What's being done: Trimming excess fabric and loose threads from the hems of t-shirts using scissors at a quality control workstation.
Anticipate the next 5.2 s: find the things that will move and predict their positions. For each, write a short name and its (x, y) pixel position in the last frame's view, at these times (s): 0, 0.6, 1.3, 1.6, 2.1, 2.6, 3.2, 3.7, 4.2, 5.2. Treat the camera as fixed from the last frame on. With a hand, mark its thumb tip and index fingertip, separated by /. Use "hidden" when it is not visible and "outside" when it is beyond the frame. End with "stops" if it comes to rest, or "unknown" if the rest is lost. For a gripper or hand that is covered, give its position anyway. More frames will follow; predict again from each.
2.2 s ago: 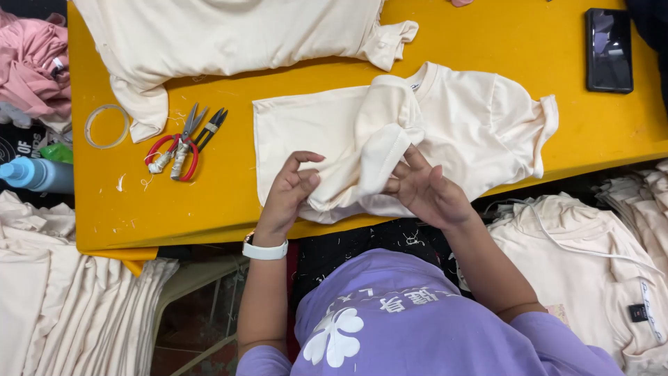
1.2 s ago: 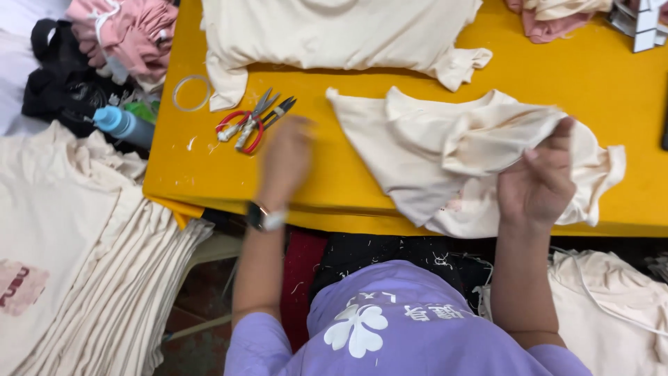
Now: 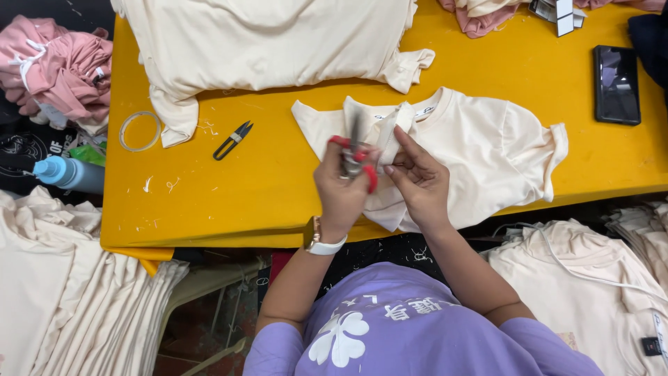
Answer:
red-handled scissors: (353, 155) (304, 159) (333, 157) (331, 158) (352, 188) (370, 190) (378, 188) (383, 189) (383, 192) (387, 189)
left hand: (380, 156)/(362, 149) (339, 159)/(322, 156) (367, 165)/(344, 155) (364, 158)/(345, 153) (353, 213)/(346, 190) (363, 217)/(361, 195) (369, 217)/(370, 194) (376, 218)/(375, 194) (377, 221)/(374, 198) (379, 218)/(381, 198)
right hand: (386, 168)/(399, 130) (392, 168)/(409, 129) (387, 171)/(404, 129) (388, 173)/(405, 133) (392, 169)/(412, 126) (394, 169)/(414, 128) (402, 169)/(423, 131) (405, 167)/(427, 128) (408, 166)/(427, 132) (417, 163)/(430, 136)

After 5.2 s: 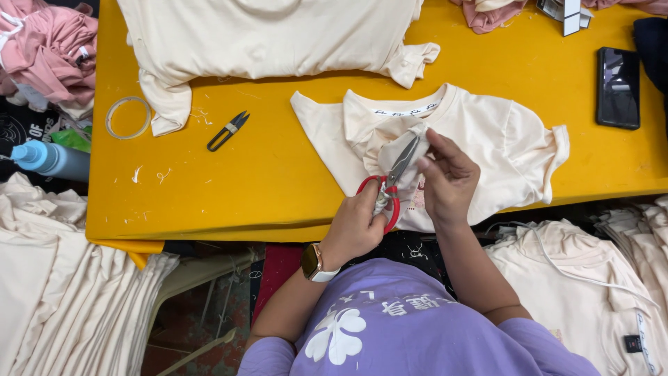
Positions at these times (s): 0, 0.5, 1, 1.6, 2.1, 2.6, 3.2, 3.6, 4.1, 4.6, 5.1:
red-handled scissors: (388, 186) (377, 192) (380, 187) (376, 191) (377, 192) (341, 171) (352, 185) (369, 192) (371, 193) (378, 189) (381, 188)
left hand: (379, 216)/(382, 195) (370, 220)/(369, 195) (371, 218)/(373, 188) (368, 222)/(373, 200) (371, 223)/(371, 201) (374, 183)/(360, 163) (353, 213)/(348, 194) (359, 225)/(360, 199) (362, 223)/(366, 201) (369, 218)/(373, 197) (373, 219)/(375, 196)
right hand: (420, 160)/(435, 133) (412, 161)/(436, 123) (406, 165)/(432, 125) (399, 169)/(418, 131) (402, 167)/(420, 129) (403, 167)/(418, 133) (407, 165)/(429, 126) (403, 171)/(425, 128) stops

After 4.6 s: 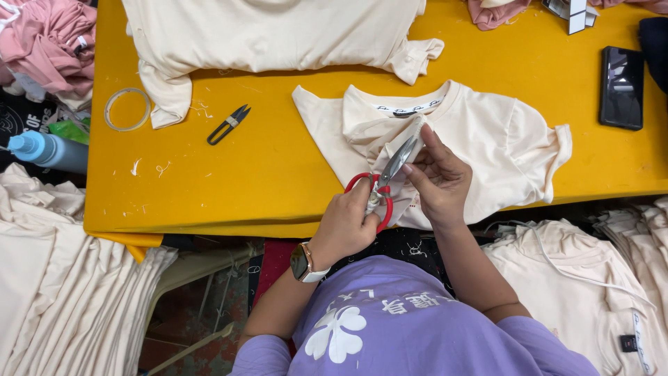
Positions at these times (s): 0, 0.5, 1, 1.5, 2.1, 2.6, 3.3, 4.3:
red-handled scissors: (380, 186) (383, 185) (374, 187) (381, 189) (384, 186) (333, 165) (346, 164) (388, 166)
left hand: (371, 215)/(375, 194) (375, 216)/(377, 193) (373, 219)/(371, 202) (374, 221)/(371, 203) (378, 218)/(383, 199) (366, 176)/(353, 161) (384, 173)/(371, 159) (373, 177)/(378, 169)
right hand: (403, 168)/(427, 131) (403, 167)/(426, 129) (414, 162)/(429, 134) (402, 171)/(425, 132) (401, 171)/(426, 132) (402, 170)/(424, 120) (403, 164)/(423, 121) (392, 157)/(410, 119)

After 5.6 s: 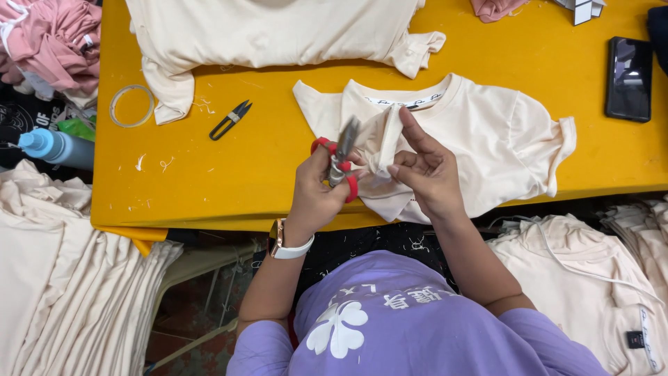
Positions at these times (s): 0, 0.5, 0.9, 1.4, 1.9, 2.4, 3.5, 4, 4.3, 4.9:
cream FUBU t-shirt: (457, 139) (458, 138) (466, 138) (462, 136) (448, 138) (402, 150) (382, 103) (431, 83) (427, 83) (436, 83)
red-handled scissors: (339, 163) (345, 165) (340, 168) (342, 177) (357, 140) (192, 170) (200, 163) stops
left hand: (367, 175)/(354, 163) (369, 178)/(361, 167) (351, 185)/(343, 174) (325, 195)/(330, 172) (364, 165)/(354, 142) (197, 184)/(180, 178) unknown
right hand: (391, 170)/(404, 115) (392, 159)/(411, 108) (397, 152)/(420, 102) (393, 150)/(415, 101) (383, 164)/(380, 138) (534, 169)/(540, 205) outside (424, 206)/(423, 187) (422, 194)/(423, 195) (511, 124)/(511, 123)

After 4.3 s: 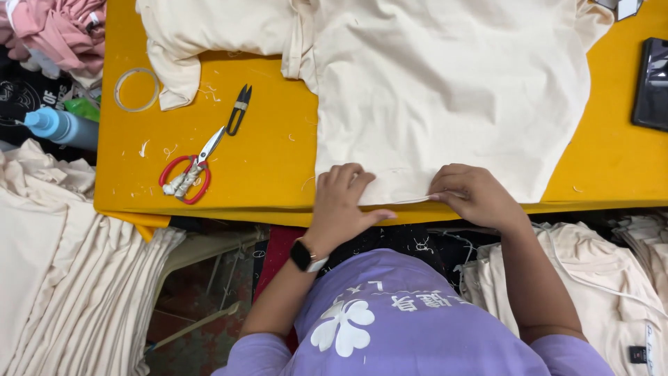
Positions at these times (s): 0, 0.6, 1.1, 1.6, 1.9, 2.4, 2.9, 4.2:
cream FUBU t-shirt: (444, 84) (453, 84) (452, 75) (458, 77) (460, 80) (456, 79) (455, 83) (456, 89)
black thread snips: (239, 110) (239, 110) (239, 110) (242, 103) (341, 93) (374, 124) (368, 155) (262, 139)
left hand: (394, 221)/(373, 181) (364, 204)/(372, 187) (369, 175)/(365, 152) (258, 103)/(228, 94) (336, 98)/(330, 90) (377, 129)/(373, 120) (374, 160)/(371, 155) (387, 175)/(372, 150)
right hand: (430, 200)/(431, 201) (530, 132)/(530, 132) (387, 127)/(383, 117) (393, 116)/(394, 119) (389, 116)/(392, 119) (391, 115)/(392, 118) (403, 158)/(400, 153) (419, 165)/(423, 170)

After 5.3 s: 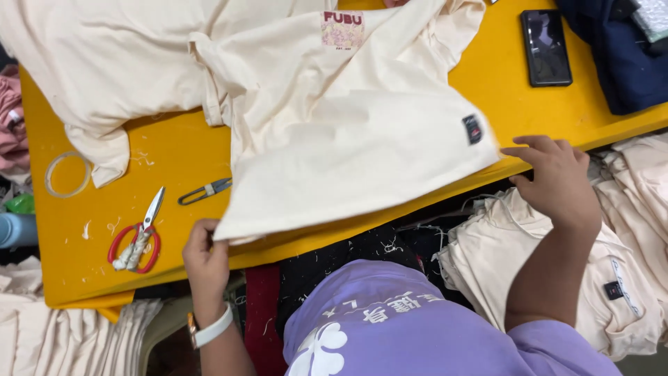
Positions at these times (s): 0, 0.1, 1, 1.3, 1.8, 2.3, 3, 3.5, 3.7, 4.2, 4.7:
cream FUBU t-shirt: (344, 115) (344, 120) (340, 107) (338, 100) (345, 97) (359, 93) (351, 115) (343, 117) (341, 124) (384, 71) (341, 89)
red-handled scissors: (144, 229) (144, 229) (144, 229) (144, 229) (144, 229) (144, 229) (144, 229) (144, 229) (144, 229) (144, 229) (117, 223)
left hand: (220, 229)/(221, 230) (233, 233)/(235, 236) (167, 183)/(165, 171) (132, 191)/(139, 175) (160, 198)/(153, 164) (212, 199)/(200, 154) (239, 218)/(232, 185) (228, 204)/(193, 183) (210, 203)/(184, 185) (135, 140)/(127, 144) (128, 237)/(110, 236)
right hand: (508, 171)/(494, 151) (476, 187)/(482, 155) (508, 131)/(500, 125) (513, 126)/(504, 112) (592, 101)/(552, 56) (556, 79)/(544, 56) (548, 100)/(543, 112) (548, 115)/(532, 140) (551, 122)/(536, 146) (496, 171)/(502, 101) (347, 179)/(357, 133)

